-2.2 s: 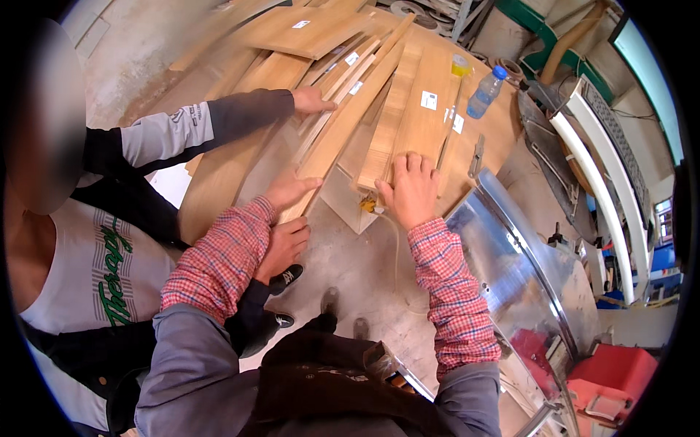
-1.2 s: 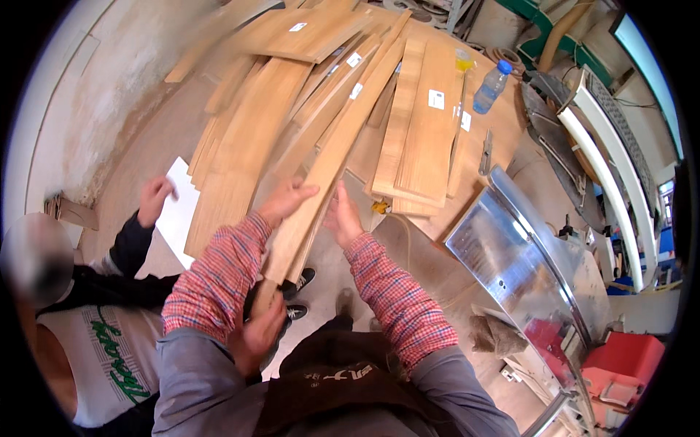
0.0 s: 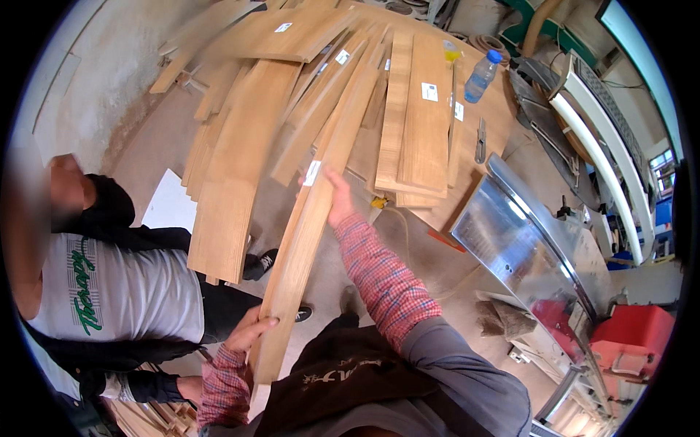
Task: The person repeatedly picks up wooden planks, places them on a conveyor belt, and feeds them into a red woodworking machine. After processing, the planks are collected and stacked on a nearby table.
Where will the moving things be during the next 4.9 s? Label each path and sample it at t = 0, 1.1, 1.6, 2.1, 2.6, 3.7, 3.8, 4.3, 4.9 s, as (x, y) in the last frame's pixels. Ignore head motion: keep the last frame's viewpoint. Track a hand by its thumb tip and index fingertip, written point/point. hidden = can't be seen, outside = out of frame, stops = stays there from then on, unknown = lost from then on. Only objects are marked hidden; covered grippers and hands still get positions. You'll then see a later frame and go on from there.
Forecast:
bundle of long narrow wooden strips: (315, 197) (447, 232) (448, 429) outside outside (478, 416) (478, 416) (498, 402) (503, 399)
left hand: (276, 324)/(282, 310) (359, 335)/(357, 296) (510, 297)/(512, 272) outside (512, 364)/(508, 365) (550, 330)/(564, 308) (550, 333)/(565, 311) (551, 338)/(562, 324) (558, 342)/(566, 326)
right hand: (327, 166)/(312, 166) (430, 94)/(428, 73) (462, 434)/(465, 401) outside outside outside outside outside/(462, 431) (538, 361)/(535, 353)

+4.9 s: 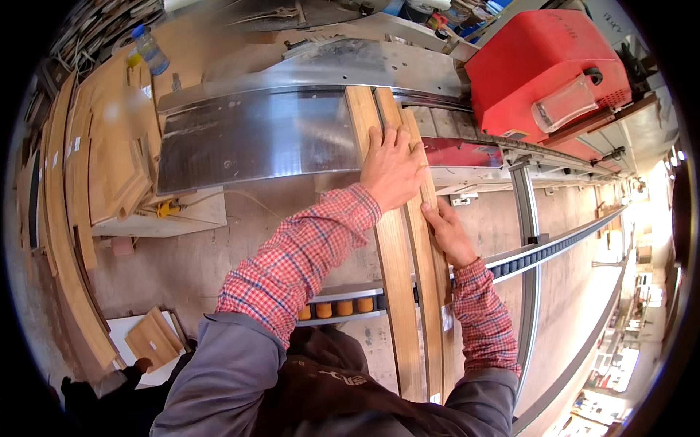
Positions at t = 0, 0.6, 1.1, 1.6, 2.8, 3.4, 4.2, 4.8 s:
bundle of long narrow wooden strips: (418, 279) (405, 308) (357, 334) (401, 290) (393, 282) (379, 269) (400, 274) (407, 274)
left hand: (424, 168)/(418, 143) (419, 156)/(414, 142) (384, 126)/(378, 107) (411, 180)/(411, 164) (400, 165)/(396, 134) (384, 153)/(380, 132) (366, 210)/(357, 185) (388, 185)/(395, 190)
right hand: (425, 205)/(419, 199) (402, 170)/(387, 180) (360, 135)/(361, 143) (399, 191)/(389, 194) (384, 197)/(387, 217) (374, 199)/(379, 199) (392, 207)/(390, 200) (406, 202)/(398, 200)

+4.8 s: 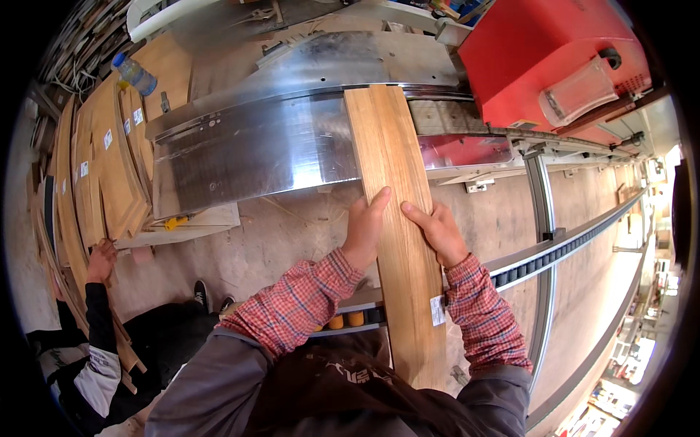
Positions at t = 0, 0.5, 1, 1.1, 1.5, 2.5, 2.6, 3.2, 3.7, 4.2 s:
bundle of long narrow wooden strips: (409, 279) (405, 267) stops
right hand: (405, 204)/(399, 201) (404, 207)/(397, 204) (403, 207)/(398, 204) (403, 207)/(397, 206) (404, 197)/(396, 202) (411, 215)/(403, 213) (412, 214)/(403, 211) (408, 210)/(398, 212) (409, 205)/(399, 212) (393, 216)/(415, 191)

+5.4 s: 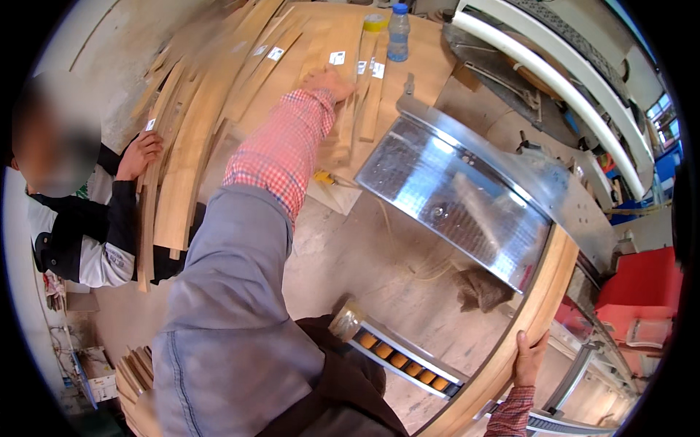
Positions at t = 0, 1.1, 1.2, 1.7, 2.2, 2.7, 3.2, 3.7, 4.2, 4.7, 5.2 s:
bundle of long narrow wooden strips: (509, 361) (476, 391) (474, 394) (477, 390) (466, 405) (475, 398) (483, 393) (489, 394) (497, 389) (508, 387) (524, 391)
short wide wooden plank with label: (331, 79) (316, 257) (368, 318) (424, 324) (442, 315) (456, 311) (473, 318) (473, 319) (472, 319) (476, 326) (491, 333)
left hand: (355, 89)/(324, 70) (270, 313)/(258, 252) (319, 351)/(314, 307) (407, 350)/(411, 316) (450, 299)/(435, 266) (483, 277)/(483, 277) (491, 285)/(492, 281) (494, 286)/(496, 281) (493, 288)/(493, 283) (497, 293)/(498, 289) (512, 304)/(511, 298)
right hand: (522, 334)/(540, 322) (522, 316)/(537, 300) (524, 307)/(536, 296) (531, 299)/(541, 288) (529, 307)/(537, 291) (522, 319)/(538, 309) (517, 319)/(533, 311) (526, 319)/(530, 309) (528, 322)/(524, 313) (531, 327)/(527, 317) (543, 336)/(539, 324)

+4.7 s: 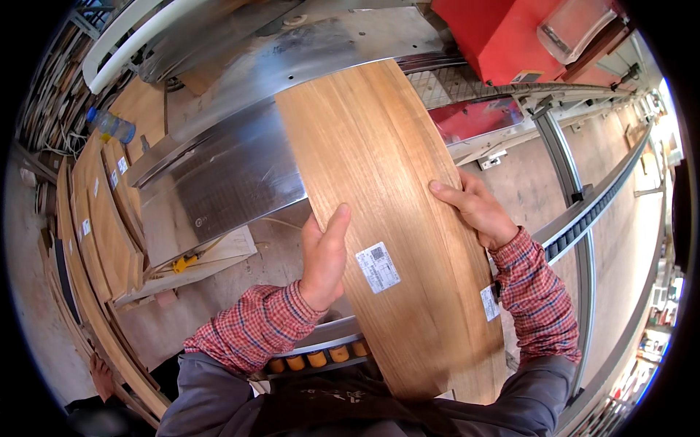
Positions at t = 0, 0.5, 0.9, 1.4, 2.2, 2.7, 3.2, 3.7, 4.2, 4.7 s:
bundle of long narrow wooden strips: (459, 290) (496, 265) (526, 244) (565, 218) (599, 189) (604, 152) (604, 129) hidden hidden hidden
short wide wooden plank with label: (370, 251) (429, 220) (481, 201) (551, 174) (605, 146) (603, 142) (662, 173) stops
left hand: (344, 207)/(351, 196) (376, 195)/(378, 185) (409, 181)/(407, 173) (471, 159)/(466, 153) (552, 130)/(545, 127) (573, 124)/(567, 129) (590, 127)/(580, 125) (534, 296)/(521, 282) (490, 397)/(475, 387) (541, 372)/(530, 366)
right hand: (433, 185)/(424, 177) (461, 175)/(449, 166) (486, 164)/(472, 160) (525, 149)/(511, 146) (575, 125)/(565, 126) (591, 122)/(583, 119) (605, 117)/(604, 110) (588, 181)/(585, 167) (522, 316)/(519, 303) (549, 298)/(544, 291)

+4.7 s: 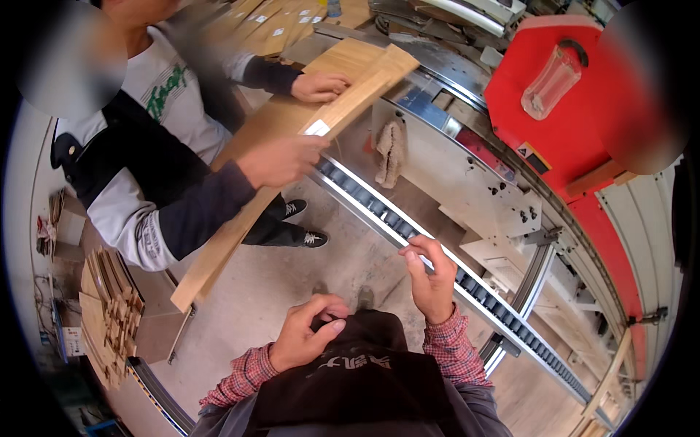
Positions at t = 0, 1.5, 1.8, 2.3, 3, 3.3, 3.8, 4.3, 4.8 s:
short thin wooden strip with label: hidden hidden hidden (285, 24) (285, 24) (281, 24) (276, 22) (312, 21) (272, 12)
left hand: (338, 325)/(341, 302) (163, 311)/(161, 308) (156, 296)/(157, 295) (148, 274)/(157, 279) (169, 84)/(172, 87) (173, 83)/(176, 85) (169, 86)/(173, 89) (181, 72)/(184, 74) (202, 67)/(204, 71)
right hand: (411, 255)/(413, 243) (145, 282)/(151, 261) (158, 283)/(163, 273) (207, 261)/(215, 262) (203, 81)/(209, 82) (264, 50)/(275, 43) (274, 36)/(280, 31) (314, 36)/(323, 30) (233, 61)/(242, 63)

